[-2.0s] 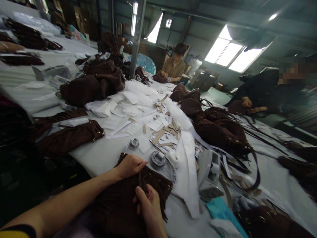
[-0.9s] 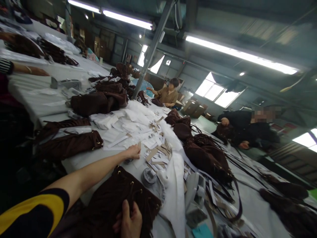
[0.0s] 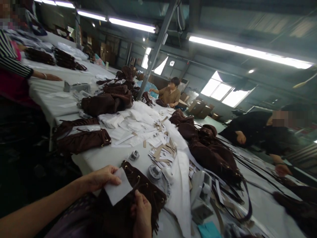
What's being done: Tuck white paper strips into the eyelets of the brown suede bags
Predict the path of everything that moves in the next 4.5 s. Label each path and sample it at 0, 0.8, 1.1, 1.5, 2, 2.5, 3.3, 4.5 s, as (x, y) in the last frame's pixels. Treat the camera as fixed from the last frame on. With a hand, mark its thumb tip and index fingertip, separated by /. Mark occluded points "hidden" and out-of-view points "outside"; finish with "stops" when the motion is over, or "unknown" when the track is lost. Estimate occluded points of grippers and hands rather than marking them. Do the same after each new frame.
white paper piece: (118, 187) (129, 194) (134, 188) (131, 197) (133, 197) (132, 195) stops
left hand: (120, 185)/(125, 182) (138, 179)/(137, 190) (138, 189)/(138, 192) (136, 186)/(138, 189) (135, 191)/(132, 193) (135, 187)/(130, 197) (134, 187)/(135, 193) (130, 192)/(134, 185)
right hand: (137, 188)/(134, 197) (140, 191)/(136, 196) (138, 192)/(135, 200) (141, 197)/(140, 202) (138, 197)/(135, 204) (138, 193)/(132, 202) (134, 189)/(134, 193) (133, 185)/(132, 197)

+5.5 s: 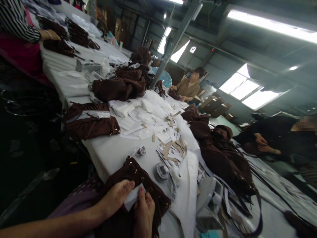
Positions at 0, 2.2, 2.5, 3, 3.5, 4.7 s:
left hand: (136, 188)/(137, 194) (138, 192)/(133, 203) (139, 193)/(134, 202) (137, 197)/(134, 203) (138, 187)/(136, 196) (134, 198)/(132, 193)

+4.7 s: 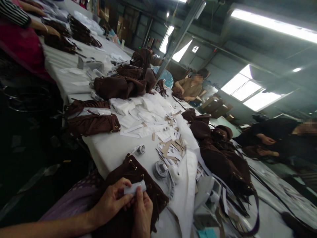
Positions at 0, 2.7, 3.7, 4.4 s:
right hand: (140, 186)/(134, 195) (190, 228)/(190, 234) (131, 188)/(129, 202) (139, 193)/(134, 203)

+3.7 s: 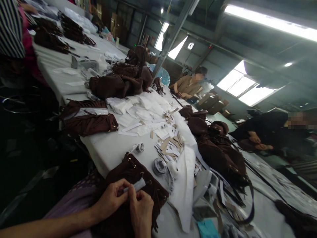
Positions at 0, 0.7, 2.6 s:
white paper piece: (135, 187) (137, 191) (130, 193)
left hand: (133, 191)/(133, 190) (136, 185)/(133, 192) (128, 164)/(132, 167)
right hand: (132, 185)/(130, 199) (139, 190)/(134, 199) (167, 192)/(161, 188)

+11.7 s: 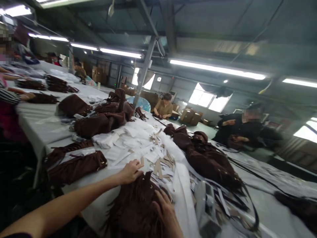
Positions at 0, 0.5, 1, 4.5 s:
brown suede fringed bag: (136, 210) (140, 208) (143, 206) (146, 209)
left hand: (152, 186)/(155, 178) outside/(139, 221) (132, 219)/(140, 212) unknown
right hand: (157, 200)/(156, 189) (156, 210)/(153, 201) (144, 200)/(141, 203) (146, 194)/(146, 193)

